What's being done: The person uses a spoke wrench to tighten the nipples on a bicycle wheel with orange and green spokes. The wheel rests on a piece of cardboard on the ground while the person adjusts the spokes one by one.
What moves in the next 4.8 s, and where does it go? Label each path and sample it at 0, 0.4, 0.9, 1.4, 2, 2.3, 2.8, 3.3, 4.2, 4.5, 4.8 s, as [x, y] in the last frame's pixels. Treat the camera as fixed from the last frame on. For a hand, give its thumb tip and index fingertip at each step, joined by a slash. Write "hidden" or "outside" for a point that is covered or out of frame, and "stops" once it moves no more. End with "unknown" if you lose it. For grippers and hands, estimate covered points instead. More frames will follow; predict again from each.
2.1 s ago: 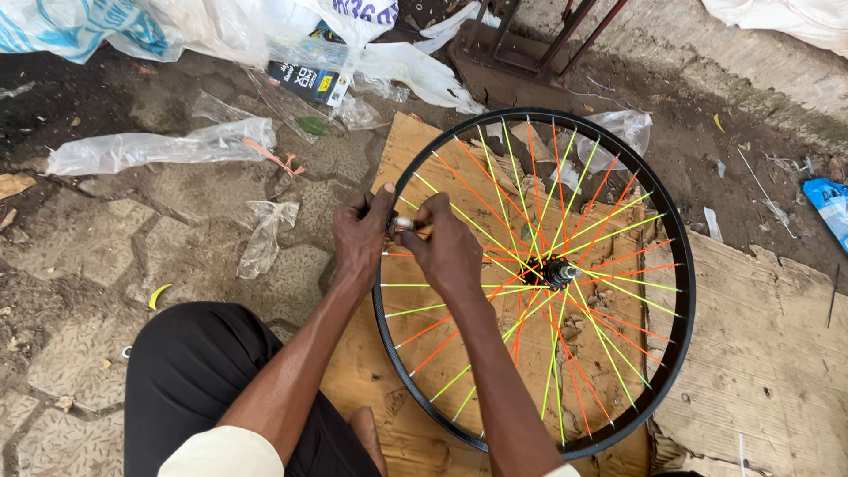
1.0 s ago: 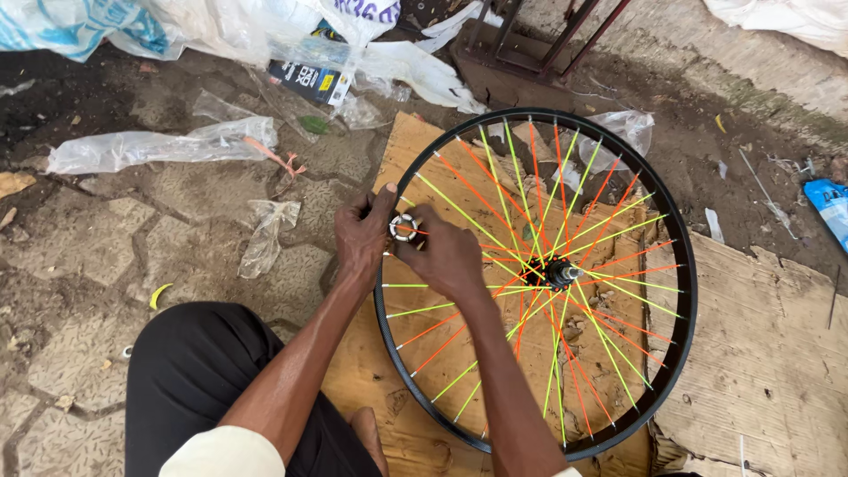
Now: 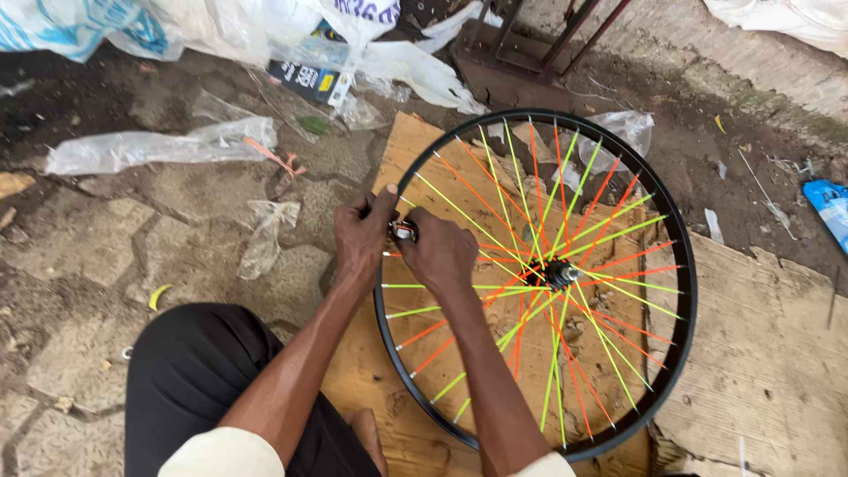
round metal spoke wrench: [401, 231] [398, 228] [400, 223] [430, 195] [420, 209] [417, 203] [417, 204] [426, 210] [425, 201] stops
left hand: [390, 186]/[389, 218] [389, 187]/[382, 222] [389, 186]/[388, 221] [390, 183]/[401, 191] [395, 189]/[399, 204] [395, 188]/[398, 206] [393, 185]/[398, 201] [393, 186]/[393, 216] [393, 186]/[401, 194] [394, 188]/[401, 196] [394, 184]/[394, 203]
right hand: [400, 233]/[410, 225] [403, 243]/[405, 235] [399, 218]/[411, 224] [421, 207]/[434, 189] [409, 217]/[424, 210] [412, 208]/[423, 201] [403, 220]/[421, 204] [422, 219]/[433, 209] [409, 217]/[432, 210] [421, 201]/[435, 203] [417, 212]/[433, 182]

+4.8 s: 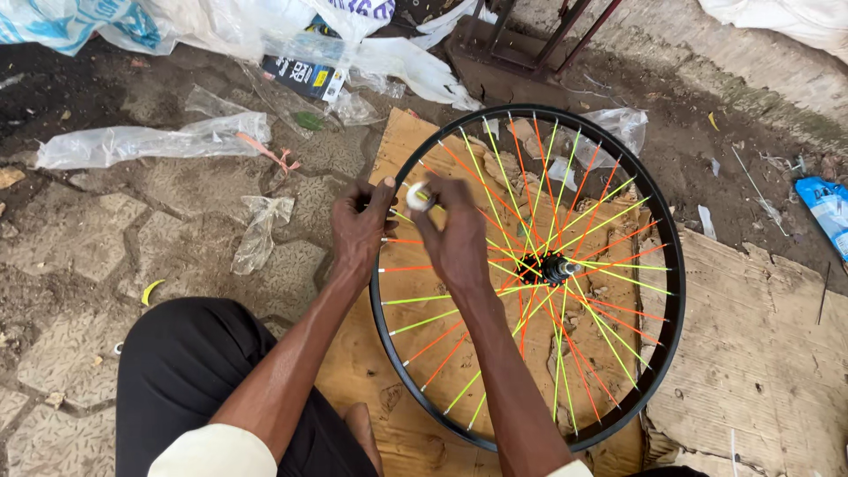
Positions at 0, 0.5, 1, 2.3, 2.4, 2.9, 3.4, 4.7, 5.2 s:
round metal spoke wrench: [420, 196] [407, 213] [401, 218] [417, 186] [421, 190] [424, 206] [407, 208] stops
right hand: [410, 208]/[426, 178] [400, 219]/[405, 208] [394, 225]/[417, 195] [405, 195]/[432, 185] [407, 198]/[433, 184] [418, 218]/[423, 193] [412, 212]/[424, 205] [405, 218]/[411, 212] [394, 203]/[408, 207]

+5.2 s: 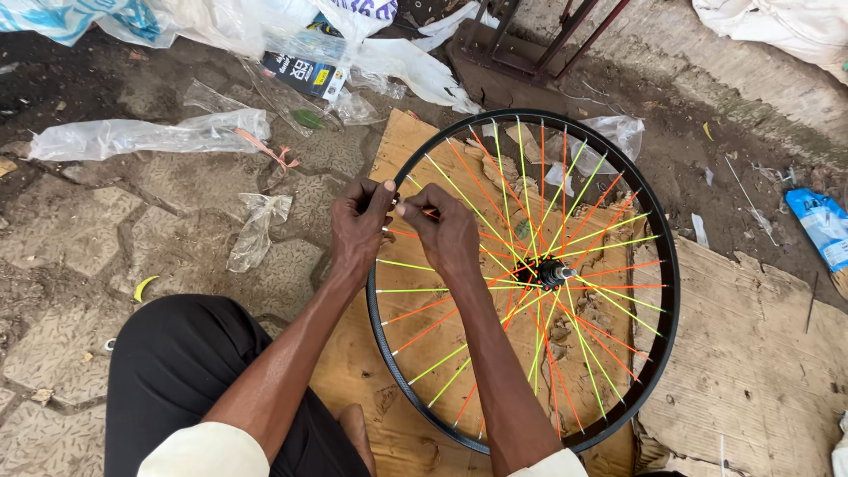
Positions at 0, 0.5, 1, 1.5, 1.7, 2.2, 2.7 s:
round metal spoke wrench: [403, 208] [442, 183] [418, 197] [411, 197] [416, 197] [406, 224] [404, 218]
left hand: [390, 184]/[391, 204] [392, 180]/[401, 187] [392, 184]/[400, 191] [392, 184]/[398, 194] [392, 185]/[398, 194] [391, 183]/[381, 213] [393, 183]/[384, 215]
right hand: [396, 204]/[410, 208] [435, 193]/[450, 168] [404, 207]/[416, 187] [406, 200]/[419, 200] [409, 204]/[426, 201] [397, 237]/[409, 204] [395, 230]/[424, 222]

